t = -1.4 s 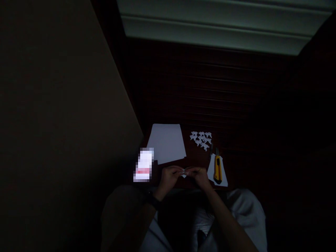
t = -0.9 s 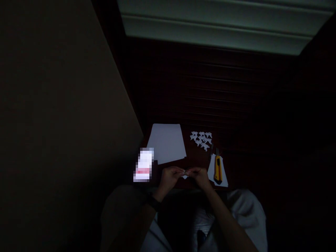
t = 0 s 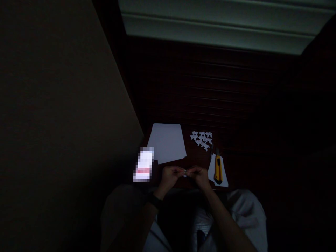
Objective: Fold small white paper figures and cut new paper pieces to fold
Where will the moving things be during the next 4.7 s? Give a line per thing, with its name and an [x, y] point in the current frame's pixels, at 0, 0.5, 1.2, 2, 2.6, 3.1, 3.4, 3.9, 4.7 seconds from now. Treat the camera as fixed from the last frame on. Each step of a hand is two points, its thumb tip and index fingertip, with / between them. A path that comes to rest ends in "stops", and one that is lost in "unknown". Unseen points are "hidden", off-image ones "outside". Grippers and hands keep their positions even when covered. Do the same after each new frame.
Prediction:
right hand: [188, 173]/[188, 173] [188, 174]/[189, 174] [187, 173]/[189, 167] [189, 174]/[192, 168] [187, 177]/[188, 168] [190, 178]/[185, 173] [191, 176]/[192, 166] [190, 173]/[191, 172] [191, 173]/[191, 168]

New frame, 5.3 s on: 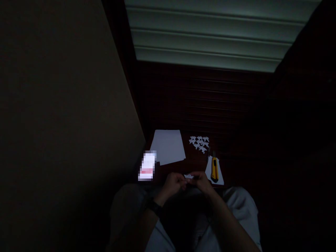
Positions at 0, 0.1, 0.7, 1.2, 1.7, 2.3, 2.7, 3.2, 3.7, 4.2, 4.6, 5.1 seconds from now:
small white folded paper figure: [188, 176] [188, 177] [187, 175] [190, 174] [189, 174] [188, 172] [188, 172] [188, 170] [186, 169] [188, 168] [186, 172] [187, 172]
left hand: [187, 182]/[186, 185] [187, 182]/[186, 185] [186, 181]/[186, 184] [186, 176]/[188, 179] [191, 178]/[191, 178] [190, 174]/[189, 176] [190, 174]/[188, 176] [188, 173]/[189, 172] [186, 171]/[184, 170] [187, 171]/[184, 167] [183, 173]/[183, 168] [186, 183]/[191, 177]
right hand: [188, 180]/[187, 177] [188, 180]/[187, 178] [187, 178]/[186, 173] [190, 178]/[191, 179] [190, 178]/[190, 179] [190, 176]/[187, 177] [190, 177]/[187, 178] [189, 172]/[188, 176] [190, 171]/[190, 173] [192, 171]/[191, 173] [203, 166]/[202, 167] [207, 155]/[207, 151]

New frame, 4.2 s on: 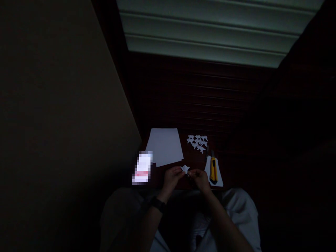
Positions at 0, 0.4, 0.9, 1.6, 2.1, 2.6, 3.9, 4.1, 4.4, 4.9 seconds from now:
dark pen: [208, 152] [208, 152] [205, 151] [209, 155] [195, 167] [192, 165] [189, 166] stops
left hand: [184, 173]/[182, 168] [180, 175]/[181, 170] [184, 185]/[189, 179] [185, 187]/[190, 179] [185, 189]/[190, 180] stops
right hand: [190, 172]/[189, 174] [202, 167]/[201, 168] [206, 155]/[205, 150] [206, 157]/[206, 152] [190, 165]/[188, 163] [190, 165]/[190, 169] [187, 167]/[186, 170] stops

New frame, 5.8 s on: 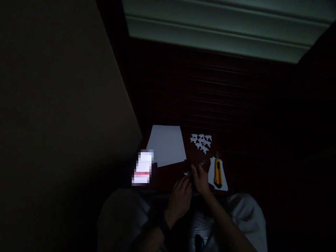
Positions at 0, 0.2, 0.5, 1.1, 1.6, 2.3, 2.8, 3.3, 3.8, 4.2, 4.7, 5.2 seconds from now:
small white folded paper figure: [187, 175] [188, 175] [187, 175] [187, 175] [189, 175] [189, 177] [188, 176] [188, 175] [188, 174] [190, 172] [191, 169] [191, 160]
dark pen: [197, 168] [197, 168] [196, 169] [196, 169] [207, 166] [211, 159] [210, 162] stops
left hand: [191, 191]/[194, 184] [191, 191]/[194, 184] [191, 191]/[194, 184] [191, 191]/[194, 184] [191, 192]/[195, 181] [185, 188]/[189, 178] [182, 191]/[188, 179] [177, 190]/[181, 179] unknown
right hand: [194, 168]/[193, 172] [193, 168]/[193, 171] [193, 168]/[193, 172] [193, 168]/[193, 173] [203, 167]/[201, 162] [212, 164]/[209, 160] [194, 176]/[194, 182] [195, 180]/[196, 183] [189, 175]/[193, 174] [193, 176]/[194, 174] [196, 172]/[192, 172] [195, 162]/[191, 161]

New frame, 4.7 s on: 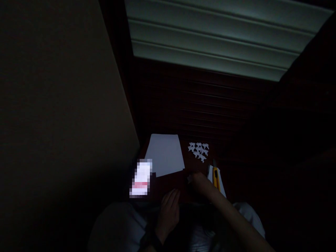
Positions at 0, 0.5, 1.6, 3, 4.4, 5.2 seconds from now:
small white folded paper figure: [190, 179] [189, 169] [189, 154] stops
white paper sheet: [165, 154] [165, 154] [166, 154] [179, 176] [171, 183] [184, 182]
left hand: [176, 204]/[182, 192] [176, 205]/[182, 192] [175, 185]/[177, 174] [180, 203]/[183, 199] [169, 211]/[180, 201] [174, 180]/[176, 177]
right hand: [196, 182]/[192, 182] [194, 171]/[190, 170] [191, 181]/[188, 181] [192, 176]/[191, 179] [192, 158]/[192, 159] [199, 183]/[196, 181]

